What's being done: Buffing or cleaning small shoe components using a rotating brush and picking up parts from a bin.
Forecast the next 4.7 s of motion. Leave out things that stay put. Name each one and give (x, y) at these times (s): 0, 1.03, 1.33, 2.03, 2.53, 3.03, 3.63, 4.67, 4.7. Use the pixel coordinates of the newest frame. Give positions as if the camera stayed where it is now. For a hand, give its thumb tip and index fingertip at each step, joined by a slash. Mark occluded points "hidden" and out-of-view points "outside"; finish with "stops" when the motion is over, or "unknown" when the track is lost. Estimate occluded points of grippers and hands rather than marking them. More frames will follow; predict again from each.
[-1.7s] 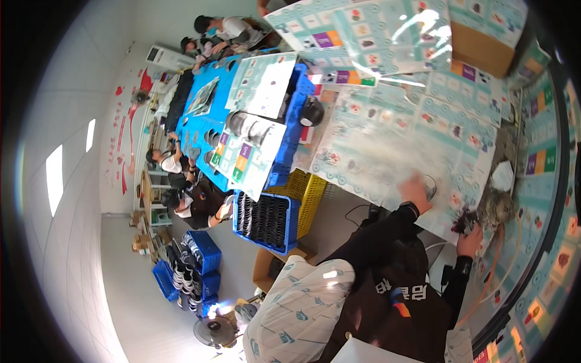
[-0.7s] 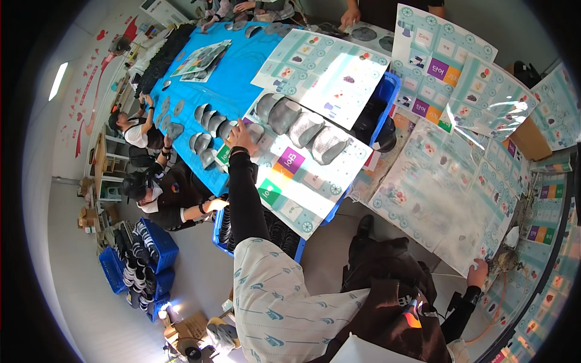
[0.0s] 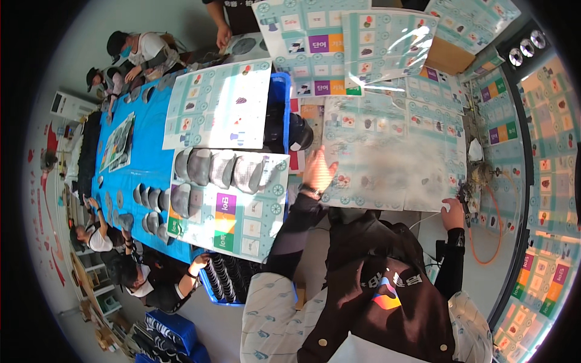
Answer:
spray gun with orange hose: (465, 193) (465, 193) (465, 193) (461, 196) (471, 193) (476, 189) (473, 194) stops
curved black shoe toe cap: (301, 134) (365, 171) (426, 188) (423, 185) (418, 185) (432, 180) (437, 180) (435, 185) (435, 185)
left hand: (330, 157)/(320, 143) (362, 159)/(362, 156) (421, 179)/(413, 166) (421, 180)/(414, 175) (412, 184)/(410, 180) (426, 179)/(425, 176) (432, 177)/(430, 173) (433, 186)/(429, 179) (433, 187)/(430, 178)
right hand: (446, 207)/(446, 201) (429, 211)/(435, 197) (431, 188)/(434, 183) (456, 207)/(462, 193) (467, 201)/(463, 196) (472, 200)/(472, 194) (468, 203)/(467, 195) (470, 208)/(467, 204) (470, 208)/(467, 204)

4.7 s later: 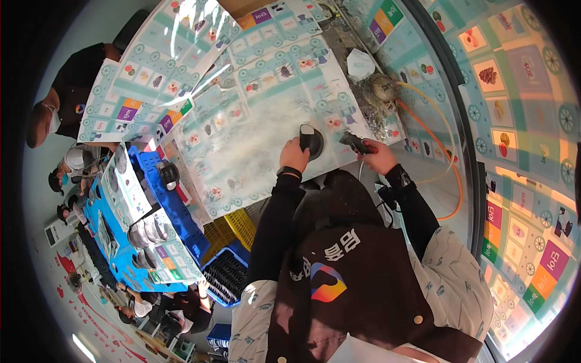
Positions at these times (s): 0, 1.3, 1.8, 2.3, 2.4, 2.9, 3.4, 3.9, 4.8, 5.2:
spray gun with orange hose: (355, 142) (331, 137) (337, 142) (339, 145) (333, 153) (331, 156) (340, 148) (326, 144) (319, 147) (330, 144)
left hand: (308, 147)/(300, 139) (299, 144)/(296, 140) (302, 144)/(298, 139) (301, 144)/(297, 139) (299, 144)/(296, 139) (302, 144)/(298, 139) (310, 143)/(301, 139) (294, 145)/(287, 142) (259, 155)/(257, 154) (285, 138)/(255, 142)
right hand: (365, 154)/(360, 149) (341, 143)/(337, 138) (345, 148)/(344, 142) (346, 146)/(344, 142) (343, 152)/(341, 150) (344, 157)/(339, 153) (351, 152)/(349, 148) (331, 150)/(329, 143) (330, 150)/(323, 145) (340, 148)/(336, 143)

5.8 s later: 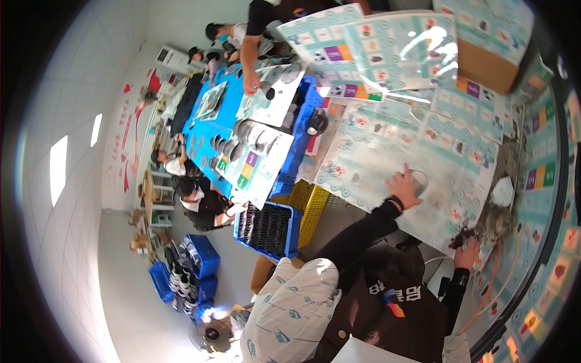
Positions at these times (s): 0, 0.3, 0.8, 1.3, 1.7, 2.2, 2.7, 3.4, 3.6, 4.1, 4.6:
spray gun with orange hose: (462, 239) (460, 229) (461, 242) (461, 242) (461, 242) (461, 242) (461, 242) (463, 236) (467, 236) (450, 224) (452, 223)
curved black shoe toe cap: (415, 182) (257, 166) (238, 153) stops
curved black shoe toe cap: (318, 123) (318, 123) (318, 123) (318, 123) (318, 116) (335, 139) (424, 207) (430, 210) (430, 211) stops
left hand: (419, 199)/(403, 161) (276, 170)/(255, 151) (249, 159)/(231, 145) (320, 155)/(317, 141) (326, 122)/(323, 119) (332, 134)/(331, 132) (408, 193)/(408, 192) (423, 207)/(424, 201) stops
right hand: (462, 248)/(472, 236) (459, 231)/(463, 224) (435, 233)/(439, 226) (418, 238)/(423, 232) (410, 282)/(416, 278) (408, 261)/(414, 254) (430, 213)/(433, 211) (461, 248)/(469, 237) (460, 249)/(470, 239) (451, 232)/(451, 230) (452, 234)/(453, 232)

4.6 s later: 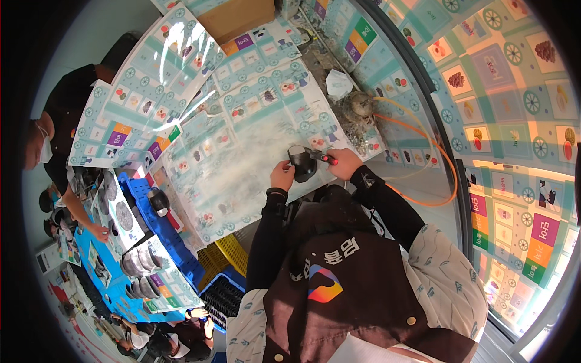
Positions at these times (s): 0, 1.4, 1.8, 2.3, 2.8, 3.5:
spray gun with orange hose: (321, 157) (325, 171) (324, 178) (329, 174) (313, 158) (308, 169)
left hand: (292, 164)/(288, 160) (288, 164)/(285, 159) (293, 163)/(286, 159) (298, 164)/(289, 158) (270, 170)/(265, 167) (255, 182)/(250, 180)
right hand: (332, 162)/(330, 160) (335, 172)/(332, 170) (335, 177)/(332, 176) (339, 176)/(338, 171) (322, 163)/(321, 161) (320, 168)/(316, 168)

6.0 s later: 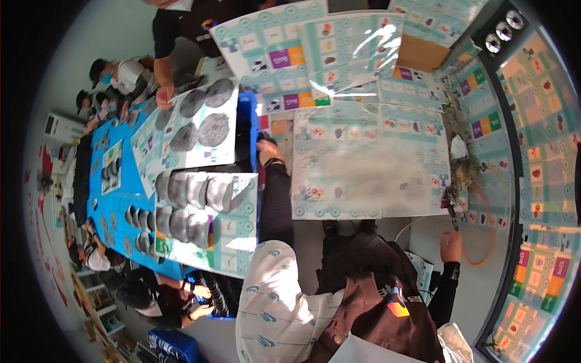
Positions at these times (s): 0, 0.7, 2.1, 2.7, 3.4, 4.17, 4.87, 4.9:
curved black shoe toe cap: (266, 142) (435, 190) (422, 192) (425, 192) stops
left hand: (278, 141)/(270, 139) (416, 184)/(404, 177) (407, 193)/(398, 187) (410, 193)/(402, 187) (408, 192)/(400, 185) (412, 192)/(403, 187) (402, 194)/(395, 187) (402, 194)/(394, 187)
right hand: (444, 241)/(446, 235) (428, 191)/(431, 186) (446, 200)/(443, 195) (447, 202)/(445, 200) (450, 204)/(448, 202) (445, 211)/(441, 208) (444, 209)/(441, 204) (443, 208)/(440, 203)

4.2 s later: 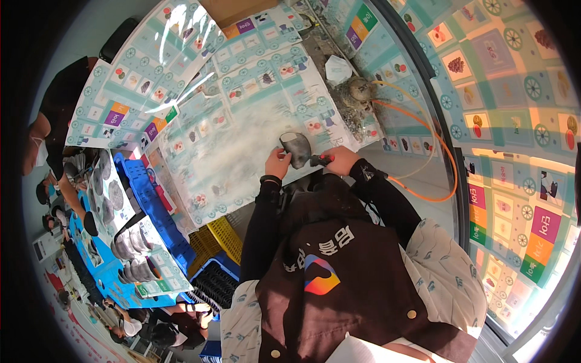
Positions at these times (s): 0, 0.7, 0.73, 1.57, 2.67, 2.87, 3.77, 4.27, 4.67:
spray gun with orange hose: (320, 161) (315, 154) (314, 152) (305, 141) (344, 139) (339, 139) hidden hidden hidden
curved black shoe toe cap: (295, 150) (292, 149) (293, 149) (291, 149) (287, 145) (234, 168) (159, 269) stops
left hand: (290, 151)/(283, 148) (284, 156)/(275, 152) (284, 157)/(275, 153) (247, 169)/(244, 167) (300, 149)/(263, 142) (250, 173)/(211, 164) (166, 263)/(142, 268) (240, 289)/(240, 291) (330, 288)/(337, 283)
right hand: (329, 160)/(326, 158) (323, 162)/(319, 155) (321, 160)/(318, 154) (312, 147)/(306, 144) (349, 144)/(347, 127) (340, 141)/(336, 131) (252, 178)/(246, 173) (220, 210)/(215, 210) (214, 244)/(210, 245)

